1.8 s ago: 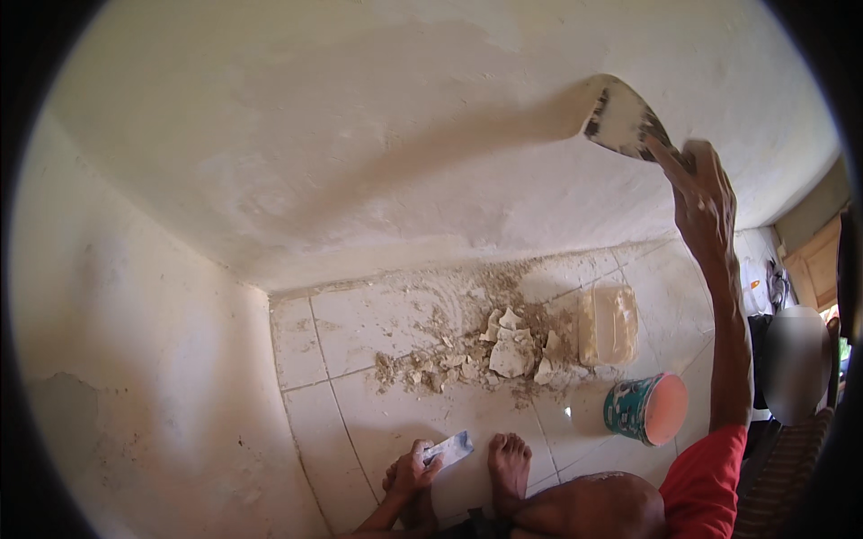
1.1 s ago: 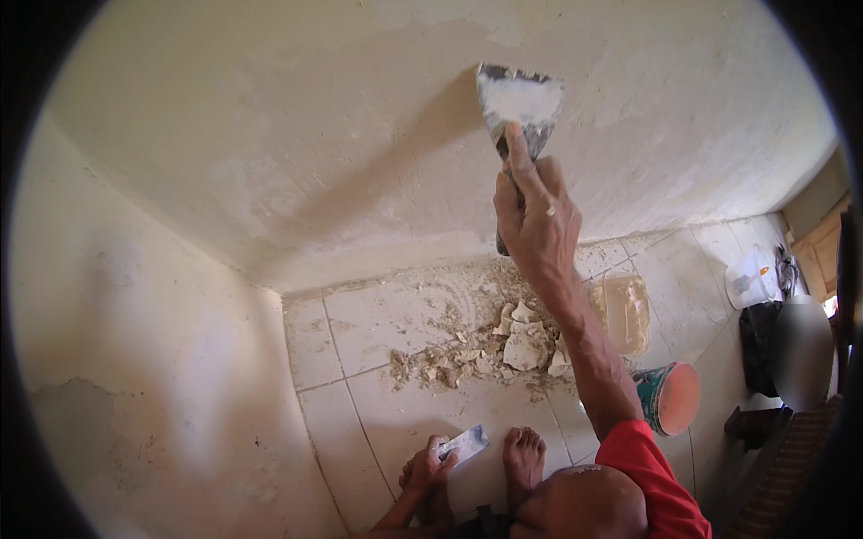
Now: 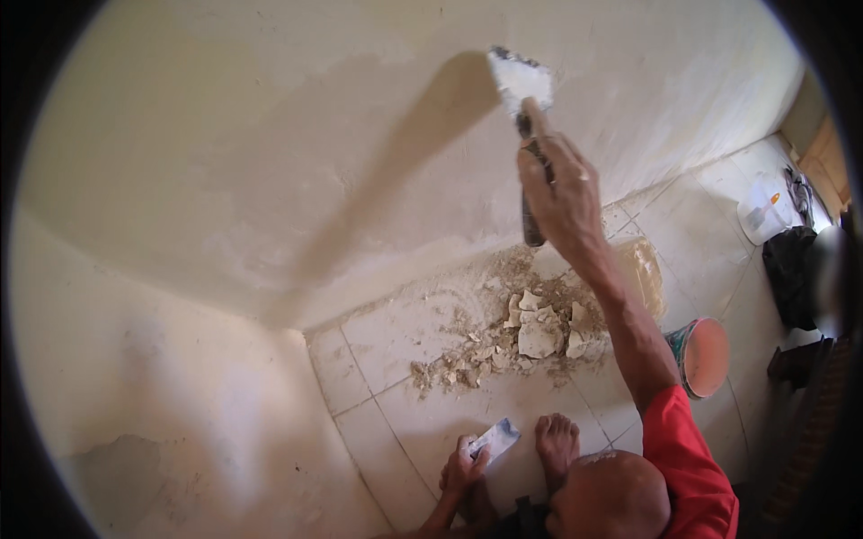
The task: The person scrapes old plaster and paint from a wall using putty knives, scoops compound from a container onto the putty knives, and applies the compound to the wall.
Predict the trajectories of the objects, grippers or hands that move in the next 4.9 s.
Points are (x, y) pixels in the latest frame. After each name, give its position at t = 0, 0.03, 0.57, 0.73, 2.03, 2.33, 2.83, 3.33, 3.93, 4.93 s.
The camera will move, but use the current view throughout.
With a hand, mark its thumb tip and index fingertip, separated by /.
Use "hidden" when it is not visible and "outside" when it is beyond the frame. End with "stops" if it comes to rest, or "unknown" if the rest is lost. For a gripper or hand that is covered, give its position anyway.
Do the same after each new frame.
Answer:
putty knife with dark handle: (527, 124) (515, 130) (508, 239) (502, 220) (359, 244) (441, 198) (460, 213) (451, 258) (459, 273) (413, 314)
right hand: (520, 164)/(529, 113) (515, 163)/(525, 113) (503, 265)/(509, 219) (488, 242)/(508, 198) (339, 283)/(381, 226) (420, 213)/(460, 190) (435, 226)/(482, 200) (426, 274)/(463, 244) (440, 280)/(470, 255) (413, 334)/(422, 297)

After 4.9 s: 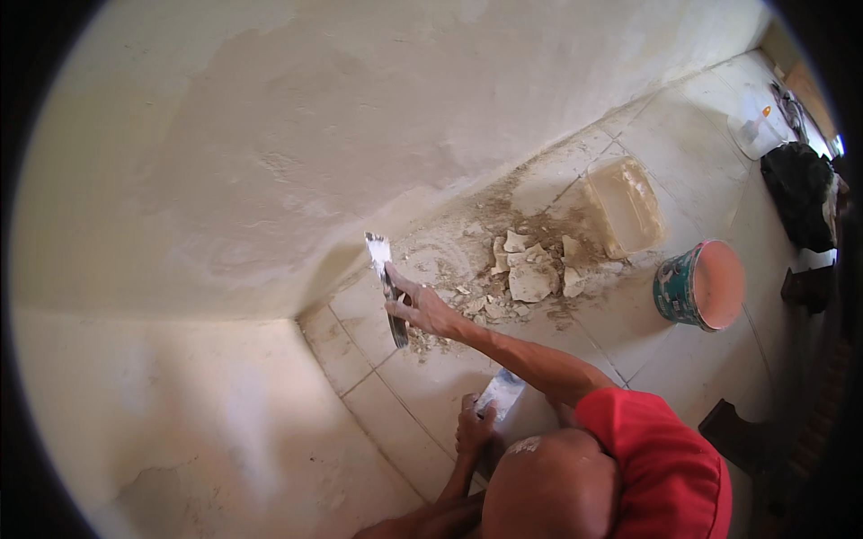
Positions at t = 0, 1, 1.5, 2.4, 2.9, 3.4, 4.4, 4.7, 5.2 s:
putty knife with dark handle: (387, 280) (514, 294) (538, 312) (529, 304) (560, 301) (635, 232) (714, 229) (741, 205) (639, 258)
rectangular metal scraper: (500, 395) (442, 370) (426, 329) (451, 341) (417, 310) (430, 303) (579, 255) (573, 274) (563, 334)
rectangular plastic compound tub: (624, 208) (624, 208) (624, 208) (624, 208) (624, 208) (624, 208) (622, 208) (618, 223) (624, 255)
teal bucket with pink interior: (699, 286) (699, 286) (699, 286) (699, 286) (699, 286) (699, 286) (694, 299) (714, 268) (720, 239)
left hand: (492, 403)/(475, 400) (447, 383)/(436, 368) (427, 348)/(417, 333) (457, 356)/(450, 346) (419, 331)/(408, 319) (421, 323)/(414, 312) (599, 206)/(585, 222) (594, 227)/(582, 242) (599, 287)/(579, 297)
right hand: (389, 301)/(393, 260) (531, 314)/(527, 327) (554, 326)/(542, 332) (547, 318)/(541, 324) (579, 312)/(577, 321) (661, 264)/(655, 222) (722, 255)/(726, 247) (741, 234)/(744, 229) (664, 271)/(659, 263)

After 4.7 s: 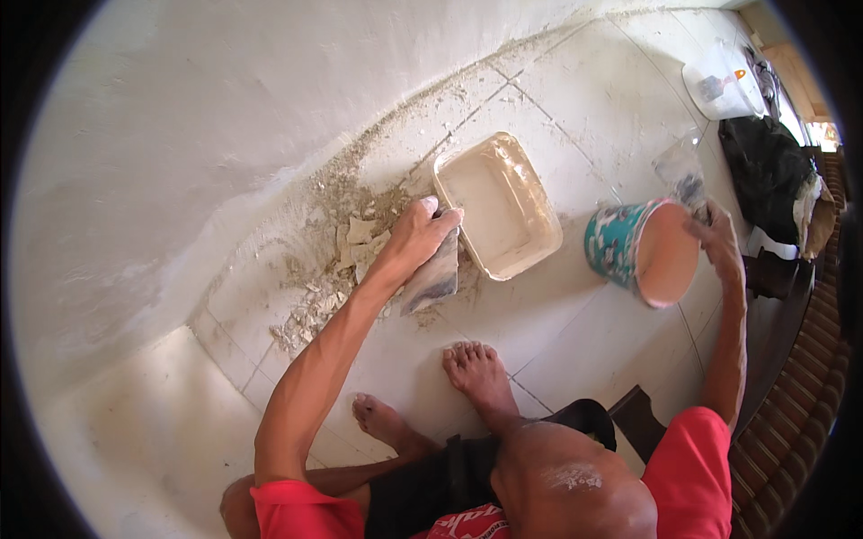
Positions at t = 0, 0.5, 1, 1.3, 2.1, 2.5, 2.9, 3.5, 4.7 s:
putty knife with dark handle: (690, 187) (523, 254) (490, 236) (492, 236) (529, 246) (537, 239) (543, 268) (515, 298) (496, 298)
rectangular metal scraper: (431, 274) (419, 347) (382, 286) (384, 291) (390, 293) (418, 309) (429, 271) (411, 294) (416, 303)
rectangular plastic compound tub: (498, 206) (503, 250) (502, 247) (504, 246) (501, 243) (513, 251) (508, 279) (494, 298) (494, 298)
teal bucket with pink interior: (642, 251) (652, 235) stops
left hand: (461, 213)/(448, 229) (466, 289)/(445, 296) (445, 237)/(434, 213) (443, 239)/(432, 214) (443, 240)/(431, 216) (453, 244)/(443, 241) (483, 220)/(474, 209) (471, 247)/(462, 228) (465, 243)/(445, 215)
right hand: (684, 225)/(689, 217) (557, 278)/(555, 259) (513, 253)/(516, 241) (513, 253)/(513, 242) (563, 254)/(557, 239) (563, 225)/(561, 225) (583, 274)/(572, 262) (557, 318)/(546, 299) (541, 313)/(527, 291)

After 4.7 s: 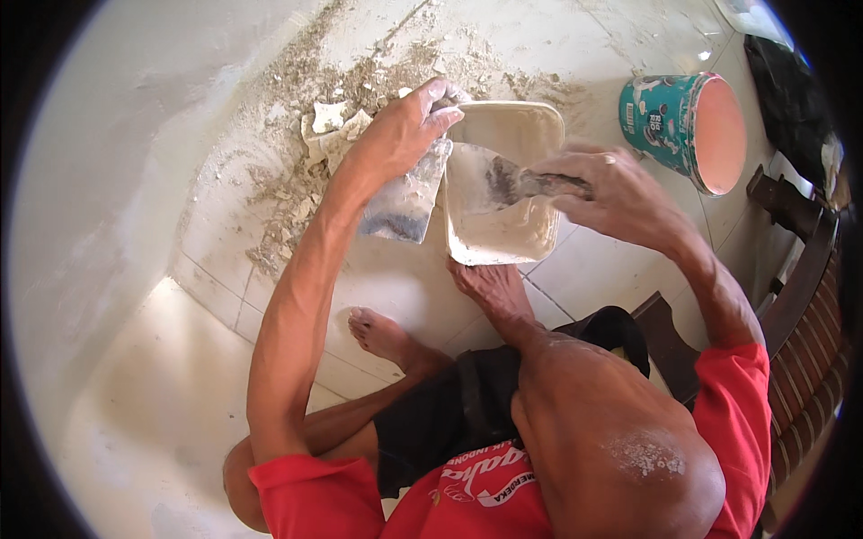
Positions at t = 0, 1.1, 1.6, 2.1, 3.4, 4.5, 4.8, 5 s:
putty knife with dark handle: (507, 181) (519, 260) (517, 230) (504, 201) (513, 225) (519, 214) (510, 208) (506, 203)
rectangular metal scraper: (406, 194) (433, 188) (434, 184) (434, 183) (445, 186) (431, 186) stops
left hand: (462, 115)/(434, 87) (475, 118)/(466, 95) (476, 112)/(466, 102) (479, 117)/(473, 96) (496, 114)/(486, 89) (489, 113)/(476, 101) stops
right hand: (566, 200)/(546, 171) (550, 287)/(535, 257) (546, 269)/(541, 256) (526, 248)/(518, 236) (530, 225)/(528, 203) (546, 205)/(534, 193) (530, 205)/(524, 182) (523, 199)/(519, 179)

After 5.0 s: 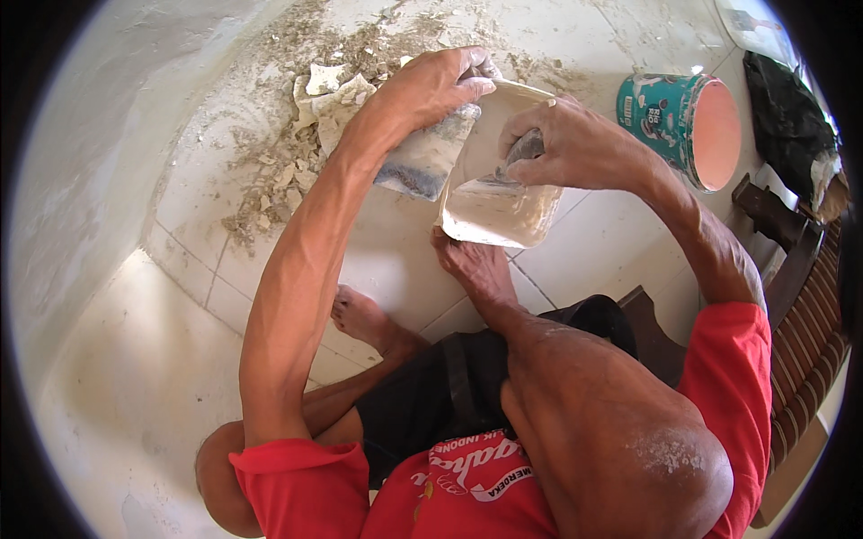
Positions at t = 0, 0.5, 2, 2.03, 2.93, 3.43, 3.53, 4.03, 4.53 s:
putty knife with dark handle: (504, 177) (511, 187) (673, 114) (666, 113) (564, 40) (613, 42) (606, 45) (598, 88) (609, 106)
rectangular metal scraper: (427, 154) (436, 158) (436, 68) (436, 64) (454, 60) (450, 37) (459, 43) outside (416, 27)
rectangular plastic compound tub: (504, 162) (506, 166) (553, 18) stops
left hand: (495, 87)/(482, 81) (498, 93)/(484, 85) (380, 55)/(399, 56) (380, 56)/(397, 57) (447, 48)/(405, 9) (396, 41)/(394, 28) (420, 46)/(415, 30) (361, 13)/(310, 22) (361, 66)/(358, 68)
right hand: (523, 173)/(519, 155) (528, 174)/(523, 166) (685, 189)/(668, 150) (676, 183)/(664, 142) (597, 74)/(598, 42) (627, 97)/(603, 86) (605, 94)/(587, 77) (639, 120)/(608, 123) (653, 120)/(609, 139)

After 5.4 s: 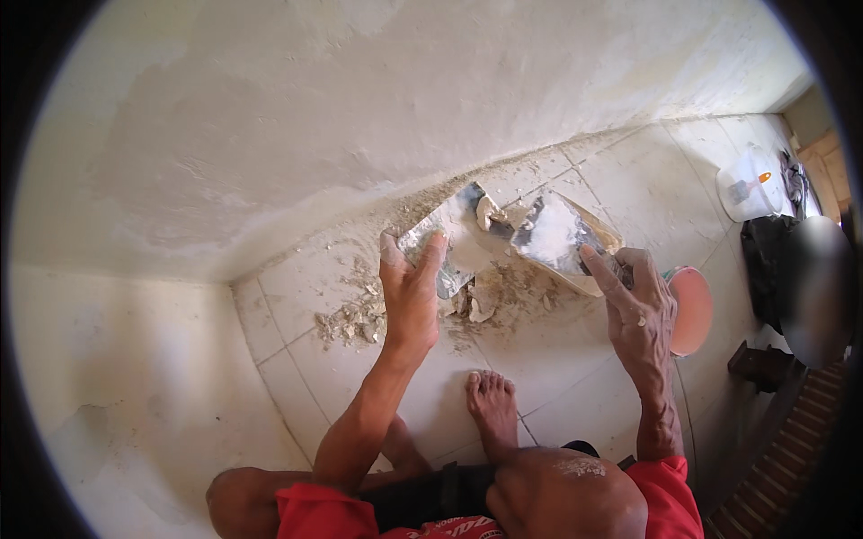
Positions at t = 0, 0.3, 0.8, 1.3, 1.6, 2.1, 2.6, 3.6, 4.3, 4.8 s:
putty knife with dark handle: (573, 251) (559, 238) (545, 177) (545, 70) (509, 59) (532, 77) (536, 68) (520, 68) (463, 128) (530, 107)
rectangular metal scraper: (452, 239) (443, 231) (285, 222) (163, 385) (160, 388) (164, 383) (174, 383) (177, 381) stops
left hand: (437, 237)/(416, 219) (427, 233)/(407, 217) (256, 221)/(265, 201) (173, 406)/(159, 382) (150, 400)/(155, 379) (174, 404)/(159, 380) (155, 395)/(162, 367) (158, 393)/(164, 363) (156, 391)/(165, 358) (158, 394)/(167, 352)
right hand: (611, 288)/(591, 246) (602, 285)/(571, 243) (557, 203)/(547, 171) (538, 107)/(551, 66) (493, 97)/(513, 53) (510, 92)/(536, 58) (514, 82)/(536, 48) (506, 79)/(526, 60) (460, 138)/(482, 96) (517, 117)/(542, 87)

